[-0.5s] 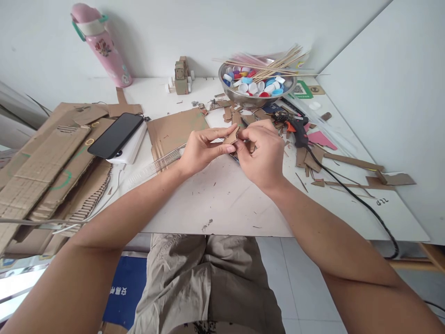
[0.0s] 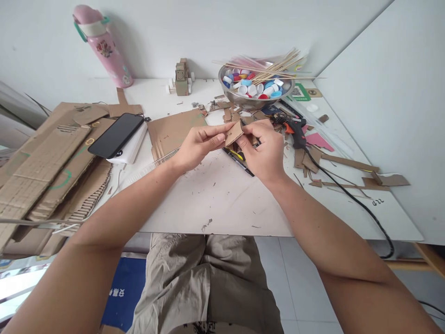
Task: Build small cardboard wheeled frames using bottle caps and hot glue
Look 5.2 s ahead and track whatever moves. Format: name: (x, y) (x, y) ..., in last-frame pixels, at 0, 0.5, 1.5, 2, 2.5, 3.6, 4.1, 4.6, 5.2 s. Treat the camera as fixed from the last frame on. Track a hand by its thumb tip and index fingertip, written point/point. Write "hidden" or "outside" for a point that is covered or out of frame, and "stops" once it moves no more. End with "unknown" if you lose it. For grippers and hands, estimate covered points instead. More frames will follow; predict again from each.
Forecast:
small folded cardboard frame with stick axle: (234, 134) (232, 130) (227, 136) (226, 134) (226, 131) (223, 132) (216, 150) (212, 156) (212, 158)
left hand: (231, 138)/(235, 127) (230, 139)/(227, 130) (223, 136)/(222, 140) (223, 135)/(220, 138) (225, 131)/(217, 138) (227, 132)/(213, 138) (216, 153)/(207, 154) (206, 166)/(210, 149) (207, 164)/(205, 151)
right hand: (233, 133)/(227, 140) (232, 133)/(226, 137) (226, 136)/(223, 143) (229, 137)/(225, 143) (223, 135)/(223, 139) (222, 134)/(223, 142) (214, 158)/(209, 141) (211, 162)/(207, 149) (211, 163)/(210, 153)

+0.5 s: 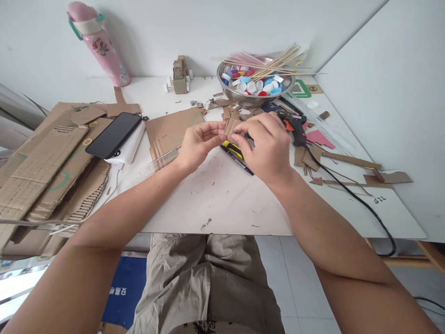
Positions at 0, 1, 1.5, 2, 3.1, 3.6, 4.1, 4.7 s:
small folded cardboard frame with stick axle: (231, 128) (226, 134) (225, 133) (225, 130) (222, 131) (214, 149) (211, 155) (211, 157)
left hand: (229, 137)/(226, 129) (222, 135)/(221, 139) (222, 133)/(219, 137) (223, 129)/(216, 137) (225, 130)/(212, 137) (215, 152)/(206, 153) (205, 165)/(209, 147) (206, 163)/(204, 150)
right hand: (231, 131)/(225, 136) (225, 135)/(222, 142) (228, 135)/(224, 142) (222, 134)/(221, 138) (220, 133)/(222, 141) (213, 157)/(208, 140) (210, 161)/(206, 148) (211, 162)/(210, 152)

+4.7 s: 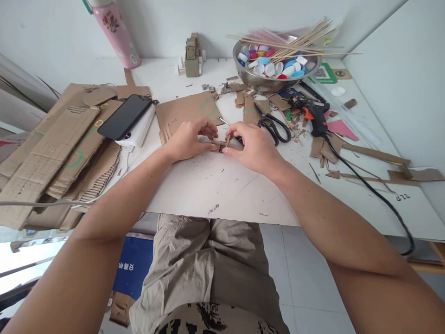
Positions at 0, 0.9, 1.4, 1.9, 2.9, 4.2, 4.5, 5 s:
small folded cardboard frame with stick axle: (221, 144) (217, 130) (218, 131) (219, 132) (221, 138) (222, 142) (221, 143) (221, 137)
left hand: (216, 150)/(214, 137) (225, 139)/(221, 125) (228, 142)/(227, 135) (232, 146)/(229, 136) (210, 141)/(209, 140) (211, 146)/(217, 129) (215, 147)/(218, 135) (216, 145)/(213, 128)
right hand: (220, 149)/(220, 139) (227, 136)/(230, 148) (221, 132)/(239, 153) (219, 131)/(240, 152) (228, 138)/(238, 153) (224, 148)/(218, 139) (224, 147)/(217, 140) (225, 140)/(224, 123)

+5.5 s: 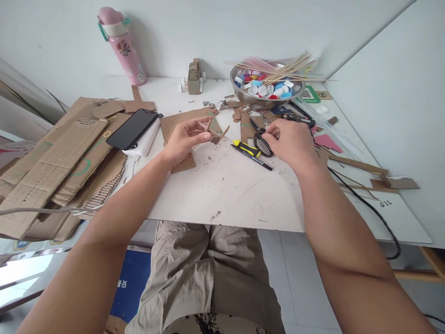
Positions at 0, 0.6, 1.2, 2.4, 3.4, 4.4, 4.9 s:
small folded cardboard frame with stick axle: (216, 135) (212, 131) (208, 134) (200, 114) (212, 124) (211, 125) (206, 116)
black-handled scissors: (261, 139) (264, 124) (233, 145) (231, 148) (238, 147) (236, 131) (236, 131)
black and orange hot glue gun: (299, 121) (299, 121) (299, 121) (299, 121) (299, 121) (317, 112) (286, 96)
left hand: (215, 136)/(208, 131) (212, 136)/(207, 113) (212, 141)/(210, 106) (195, 113)/(193, 119) (209, 125)/(205, 126) (215, 129)/(202, 126) (206, 119)/(196, 124)
right hand: (256, 138)/(257, 140) (246, 130)/(253, 131) (227, 153)/(234, 147) (211, 146)/(234, 161) (215, 147)/(233, 157) (304, 128)/(313, 123) (258, 130)/(264, 125)

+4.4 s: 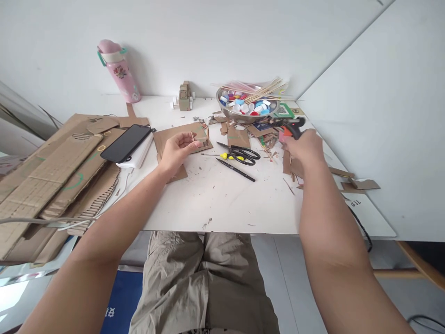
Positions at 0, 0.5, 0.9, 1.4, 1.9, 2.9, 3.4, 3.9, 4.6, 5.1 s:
small folded cardboard frame with stick axle: (200, 138) (196, 131) (195, 127) (195, 129) (196, 128) (196, 129) (197, 130) (197, 129) (197, 134) (197, 137)
black and orange hot glue gun: (289, 127) (254, 118) (241, 128) (234, 132) (233, 133) (235, 135) (235, 140) (237, 138) (240, 133) (221, 148)
left hand: (204, 142)/(192, 140) (195, 133)/(187, 138) (195, 131)/(183, 138) (194, 132)/(187, 138) (194, 133)/(189, 137) (192, 132)/(187, 138) (191, 131)/(185, 139) (192, 127)/(187, 139) (196, 140)/(192, 127) (197, 146)/(196, 124)
right hand: (282, 140)/(289, 135) (240, 143)/(245, 138) (233, 139)/(228, 152) (226, 142)/(224, 156) (223, 144)/(226, 157) (225, 145)/(224, 160) (222, 151)/(221, 158) (223, 149)/(224, 158) (230, 142)/(227, 153) (217, 156)/(221, 159)

